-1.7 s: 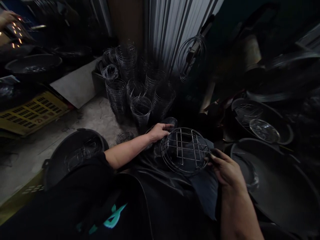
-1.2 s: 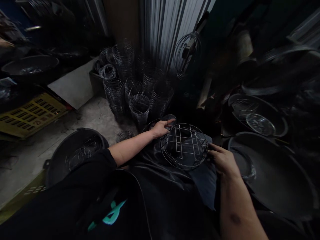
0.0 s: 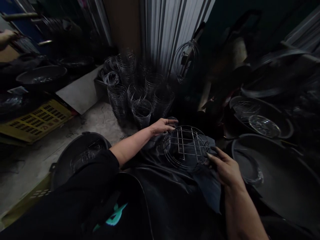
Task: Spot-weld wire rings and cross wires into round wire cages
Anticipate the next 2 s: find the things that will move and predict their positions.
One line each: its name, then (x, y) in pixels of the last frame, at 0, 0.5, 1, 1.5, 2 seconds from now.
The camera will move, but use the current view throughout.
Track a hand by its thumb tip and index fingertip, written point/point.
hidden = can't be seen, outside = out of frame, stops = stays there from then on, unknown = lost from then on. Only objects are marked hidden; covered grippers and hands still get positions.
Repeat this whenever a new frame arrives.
thin wire ring: (187, 147) (187, 149) (187, 149) (189, 145) (165, 115)
left hand: (172, 131)/(177, 122) (172, 134)/(180, 122) (165, 147)/(179, 124) (169, 143)/(181, 122) (156, 101)/(155, 91)

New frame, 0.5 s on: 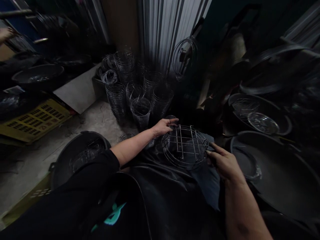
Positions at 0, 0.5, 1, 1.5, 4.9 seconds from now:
round wire cage: (186, 146) (186, 145) (188, 142) hidden (162, 145)
thin wire ring: (186, 147) (186, 147) (188, 143) (163, 114) hidden
left hand: (171, 133)/(178, 120) (164, 146)/(178, 122) (167, 141)/(180, 120) (154, 99)/(153, 89) (151, 141)/(157, 140)
right hand: (205, 151)/(206, 142) (201, 157)/(204, 145) (202, 157)/(209, 149) unknown

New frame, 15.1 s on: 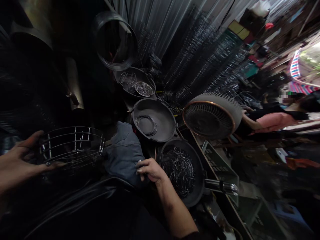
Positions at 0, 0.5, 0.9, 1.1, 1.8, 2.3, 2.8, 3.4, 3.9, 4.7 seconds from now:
round wire cage: (73, 148) (70, 153) (82, 146) (86, 144) (76, 139) (72, 121) (70, 114) (72, 107) (73, 114) (75, 126)
short wire pieces: (139, 162) (139, 164) (136, 166) hidden hidden hidden hidden hidden (66, 138) hidden
left hand: (63, 155)/(42, 133) (40, 176)/(41, 141) unknown
right hand: (137, 171)/(135, 168) (135, 165)/(134, 167) (139, 165)/(137, 165) (126, 177)/(125, 172) (84, 150)/(79, 148) (79, 132)/(74, 131) (72, 120)/(68, 120) unknown

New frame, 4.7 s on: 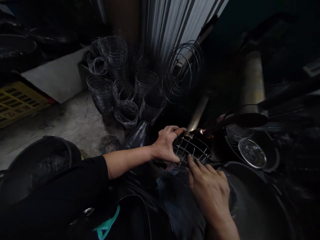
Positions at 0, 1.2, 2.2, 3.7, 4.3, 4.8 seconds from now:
round wire cage: (191, 151) (197, 140) (191, 134) (196, 141) (194, 133) (186, 142)
left hand: (183, 162)/(187, 130) (192, 146)/(191, 120) (176, 141)/(173, 120) (188, 145)/(191, 120) (192, 135)/(190, 108) (175, 148)/(174, 121)
right hand: (193, 166)/(188, 157) (198, 148)/(194, 144) (180, 183)/(182, 162) (196, 147)/(191, 142) (206, 150)/(209, 144) (178, 175)/(176, 164)

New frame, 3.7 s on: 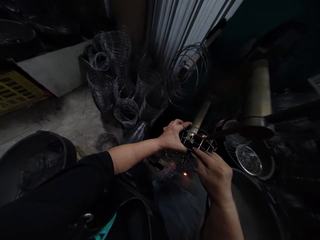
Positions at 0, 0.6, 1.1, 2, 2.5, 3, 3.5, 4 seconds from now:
round wire cage: (197, 147) (195, 137) (186, 147) (195, 153) (199, 147) (200, 141) (198, 138) (185, 149)
left hand: (189, 150)/(193, 124) (193, 140)/(193, 112) (175, 152)/(175, 124) (187, 163)/(189, 130) (191, 156)/(192, 124) (195, 147)/(194, 119) (197, 142)/(194, 111) (173, 154)/(175, 124)
right hand: (197, 152)/(192, 147) (207, 157)/(210, 150) (179, 182)/(176, 170) (193, 167)/(187, 157) (198, 158)/(191, 152) (201, 148)/(195, 143) (202, 160)/(205, 151) (179, 184)/(177, 173)

